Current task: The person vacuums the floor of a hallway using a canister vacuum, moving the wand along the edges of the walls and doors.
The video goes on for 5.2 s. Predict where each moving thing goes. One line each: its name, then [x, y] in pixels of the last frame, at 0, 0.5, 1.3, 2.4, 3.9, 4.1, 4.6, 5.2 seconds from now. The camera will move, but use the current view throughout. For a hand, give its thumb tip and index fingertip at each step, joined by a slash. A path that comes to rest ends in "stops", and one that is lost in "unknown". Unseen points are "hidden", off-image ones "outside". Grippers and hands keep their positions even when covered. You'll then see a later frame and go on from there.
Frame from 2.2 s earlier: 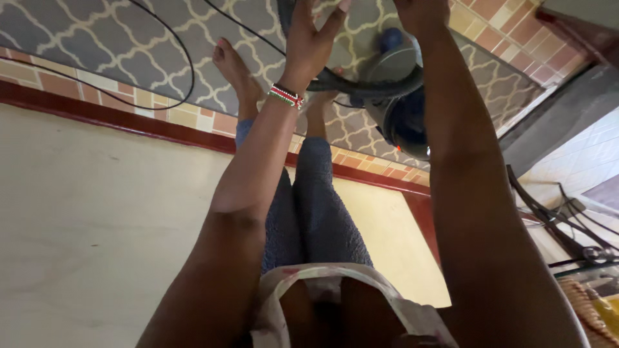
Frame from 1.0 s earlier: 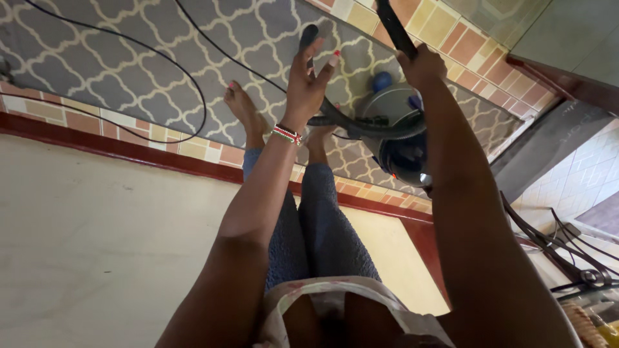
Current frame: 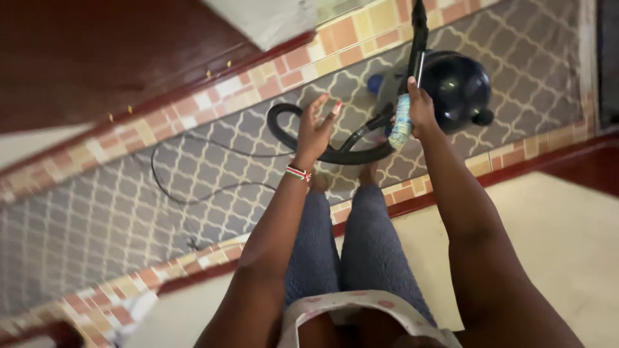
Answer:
black vacuum wand with hose: [417, 58] [559, 58] outside outside outside outside outside outside
left hand: [337, 111]/[326, 94] [455, 70]/[436, 50] outside outside outside outside outside outside
right hand: [410, 79]/[404, 94] [561, 69]/[515, 76] outside outside outside outside outside outside

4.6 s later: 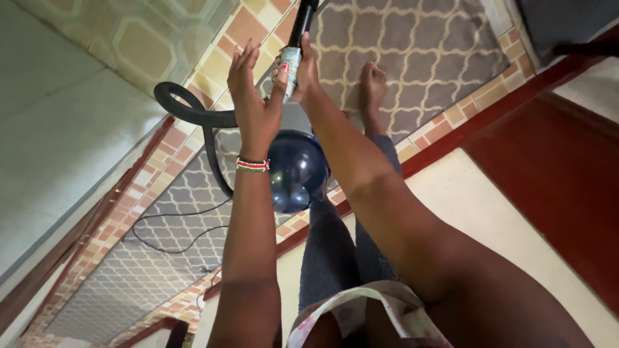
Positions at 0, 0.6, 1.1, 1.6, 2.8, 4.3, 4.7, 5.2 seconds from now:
black vacuum wand with hose: [302, 23] [305, 24] [287, 48] [218, 115] outside outside outside [137, 320]
left hand: [284, 76]/[256, 48] [275, 95]/[248, 71] [276, 107]/[245, 87] [212, 239]/[176, 234] outside outside outside [171, 335]/[159, 323]
right hand: [309, 34]/[283, 53] [314, 29]/[290, 49] [294, 55]/[278, 79] [245, 141]/[248, 166] outside outside [142, 325]/[127, 321] [225, 263]/[222, 246]

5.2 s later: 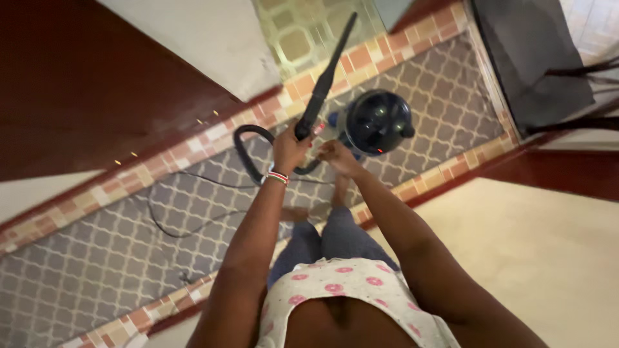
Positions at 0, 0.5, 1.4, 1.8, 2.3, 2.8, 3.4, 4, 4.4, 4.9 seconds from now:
black vacuum wand with hose: [321, 89] [366, 115] [345, 107] [321, 102] [266, 129] [127, 207] outside outside outside outside
blue and grey vacuum canister: [375, 123] [375, 123] [380, 116] [378, 118] [358, 134] [290, 165] [165, 189] [71, 246] [4, 272] outside
left hand: [315, 134]/[307, 124] [363, 140]/[349, 142] [345, 134]/[331, 136] [323, 131]/[313, 129] [268, 162]/[258, 167] [149, 230]/[153, 239] outside outside outside outside
right hand: [319, 160]/[319, 149] [398, 148]/[379, 161] [390, 135]/[398, 144] [386, 121]/[385, 125] [360, 122]/[366, 128] [282, 152]/[299, 154] [154, 183]/[171, 176] [20, 245]/[37, 238] outside/[5, 251] outside

